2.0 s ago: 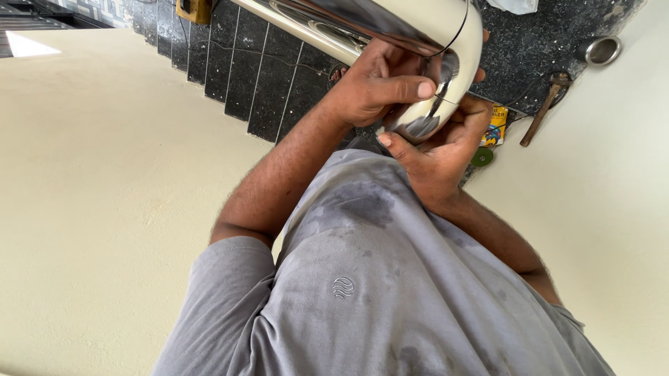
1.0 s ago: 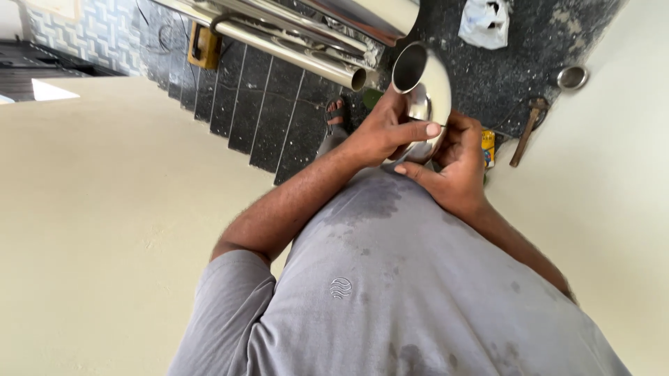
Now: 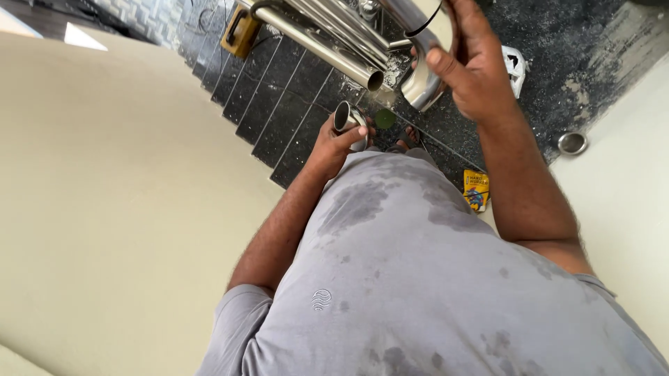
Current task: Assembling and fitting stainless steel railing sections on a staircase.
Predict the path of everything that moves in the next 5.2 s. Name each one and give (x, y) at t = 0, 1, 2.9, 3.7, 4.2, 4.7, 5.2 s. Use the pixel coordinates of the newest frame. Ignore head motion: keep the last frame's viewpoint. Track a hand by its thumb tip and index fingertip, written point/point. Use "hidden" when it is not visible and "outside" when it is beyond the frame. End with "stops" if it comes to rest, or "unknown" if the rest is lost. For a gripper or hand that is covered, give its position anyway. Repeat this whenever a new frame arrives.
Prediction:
steel pipe elbow: (350, 123) (385, 130) (404, 116) (414, 95) stops
steel pipe elbow: (431, 65) (477, 59) hidden hidden (340, 40) (354, 55) (365, 47)
steel pipe elbow: (416, 89) (416, 89) (416, 89) (386, 104) (365, 117) (357, 106) (351, 92)
left hand: (366, 129)/(362, 117) (392, 138)/(378, 122) (419, 122)/(419, 118) (408, 108)/(402, 108) (377, 139)/(374, 127) (382, 121)/(358, 86) (380, 98)/(350, 61)
right hand: (428, 57)/outside (489, 7)/outside unknown

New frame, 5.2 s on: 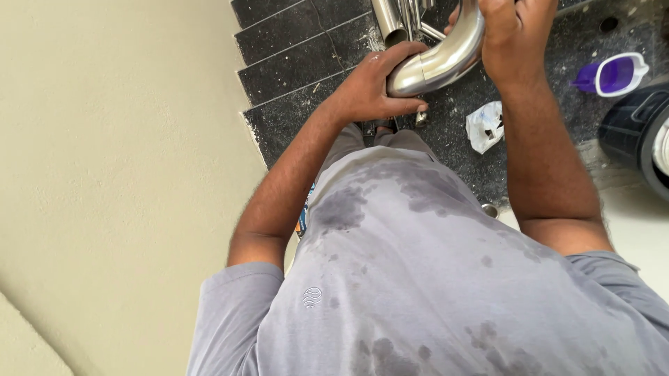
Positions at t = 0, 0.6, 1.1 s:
left hand: (421, 109)/(425, 47) (435, 95)/(423, 45) (431, 95)/(424, 43)

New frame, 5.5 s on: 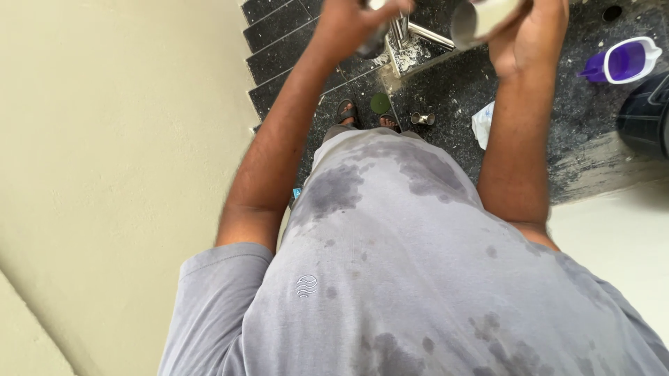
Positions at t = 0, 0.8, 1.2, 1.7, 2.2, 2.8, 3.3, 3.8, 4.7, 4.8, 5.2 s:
steel pipe elbow: (491, 17) (423, 63) (422, 51) (419, 33) (419, 37) (450, 12) outside outside outside stops
steel pipe elbow: (373, 37) (376, 50) (384, 41) (386, 36) (386, 37) (390, 36) (389, 38) (389, 37) (397, 38) stops
left hand: (391, 4)/outside (362, 36)/(352, 18) (368, 29)/(374, 23) (364, 19)/(378, 24) (363, 18)/(377, 27) (361, 13)/(375, 25) (362, 13)/(377, 27) (361, 12)/(375, 26) (368, 12)/(381, 26) stops
right hand: outside (407, 52)/(419, 36) (406, 46)/(426, 21) (406, 35)/(424, 3) (405, 39)/(425, 5) (445, 11)/outside (386, 3)/outside outside outside outside outside

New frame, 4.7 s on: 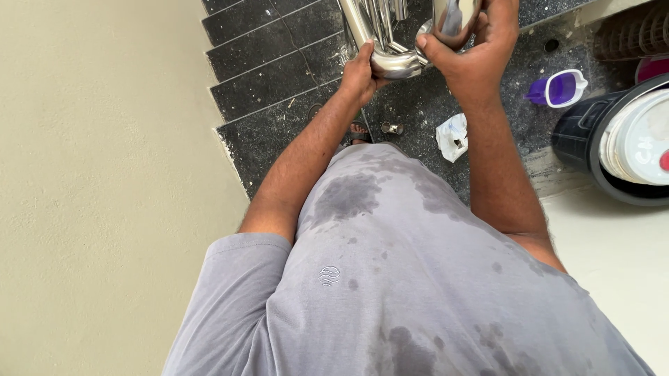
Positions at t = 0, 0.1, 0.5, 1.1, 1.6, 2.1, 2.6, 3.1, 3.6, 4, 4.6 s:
steel pipe elbow: (452, 25) (453, 26) (454, 26) (450, 32) (455, 34) (461, 50) (467, 75) (470, 82) (468, 80) (482, 77) (490, 69)
steel pipe elbow: (394, 66) (395, 65) (395, 65) (394, 65) (395, 74) (389, 80) (382, 94) (384, 97) (388, 95) (396, 96) (410, 88)
left hand: (367, 43)/(377, 54) (368, 43)/(377, 54) (368, 42)/(378, 54) (365, 40)/(377, 51) (369, 46)/(377, 58) (369, 51)/(374, 62) (367, 64)/(373, 75) (366, 67)/(373, 81) (372, 65)/(380, 77) (376, 63)/(385, 77) (389, 53)/(395, 74)
right hand: (423, 36)/outside (424, 36)/outside (425, 36)/outside (428, 42)/(455, 21) (425, 42)/outside (437, 52)/(461, 46) (431, 74)/(495, 43) (434, 78)/(488, 50) (437, 67)/(493, 43) (449, 61)/(513, 28) (476, 57)/(533, 30)

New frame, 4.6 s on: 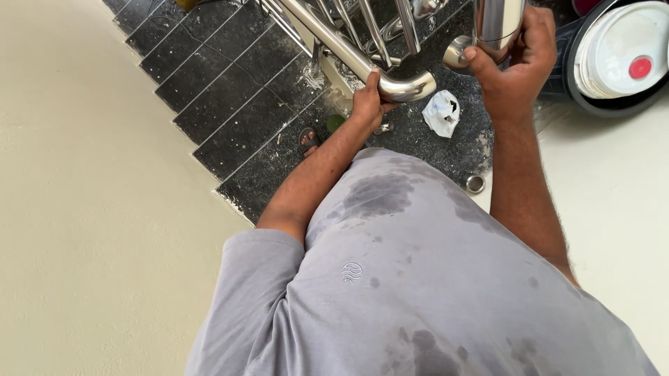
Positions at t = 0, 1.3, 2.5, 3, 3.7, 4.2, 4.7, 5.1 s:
steel pipe elbow: (481, 52) (482, 42) (521, 60) (455, 65) (451, 62) (457, 71) (470, 99) (446, 104)
steel pipe elbow: (406, 89) (405, 86) (407, 89) (395, 99) (392, 101) stops
left hand: (375, 69)/(387, 83) (373, 69)/(381, 81) (376, 73)/(383, 84) (369, 79)/(380, 88) (368, 80)/(378, 92) stops
right hand: (465, 49)/(504, 6) (468, 50)/(496, 25) (522, 60)/(519, 39) (449, 67)/(467, 37) (434, 94)/(456, 39) (437, 101)/(441, 58) (452, 106)/(453, 96) (428, 112)/(433, 95)

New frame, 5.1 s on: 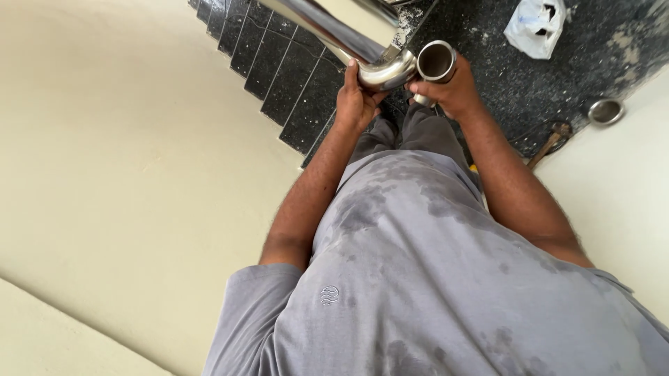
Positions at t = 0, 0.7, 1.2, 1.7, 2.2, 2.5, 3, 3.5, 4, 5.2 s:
steel pipe elbow: (434, 71) (430, 69) (408, 94) (406, 84) (453, 8) (394, 30) (405, 32) (406, 41) (390, 39) (405, 24)
steel pipe elbow: (387, 73) (388, 72) (386, 71) (383, 64) (388, 61) (391, 58) (395, 58) (396, 60) (395, 60) (390, 59)
left hand: (351, 63)/(373, 69) (381, 95)/(357, 61) (368, 75)/(377, 44) (372, 81)/(377, 44) (374, 77)/(377, 44) (376, 75)/(379, 43) (378, 77)/(380, 42) (378, 75)/(383, 42) stops
right hand: (411, 87)/(417, 63) (407, 85)/(418, 55) (395, 97)/(400, 73) (391, 93)/(397, 64) (434, 43)/outside (397, 58)/outside (391, 48)/outside (395, 60)/(409, 6) (385, 55)/(377, 17) (389, 58)/(392, 19)

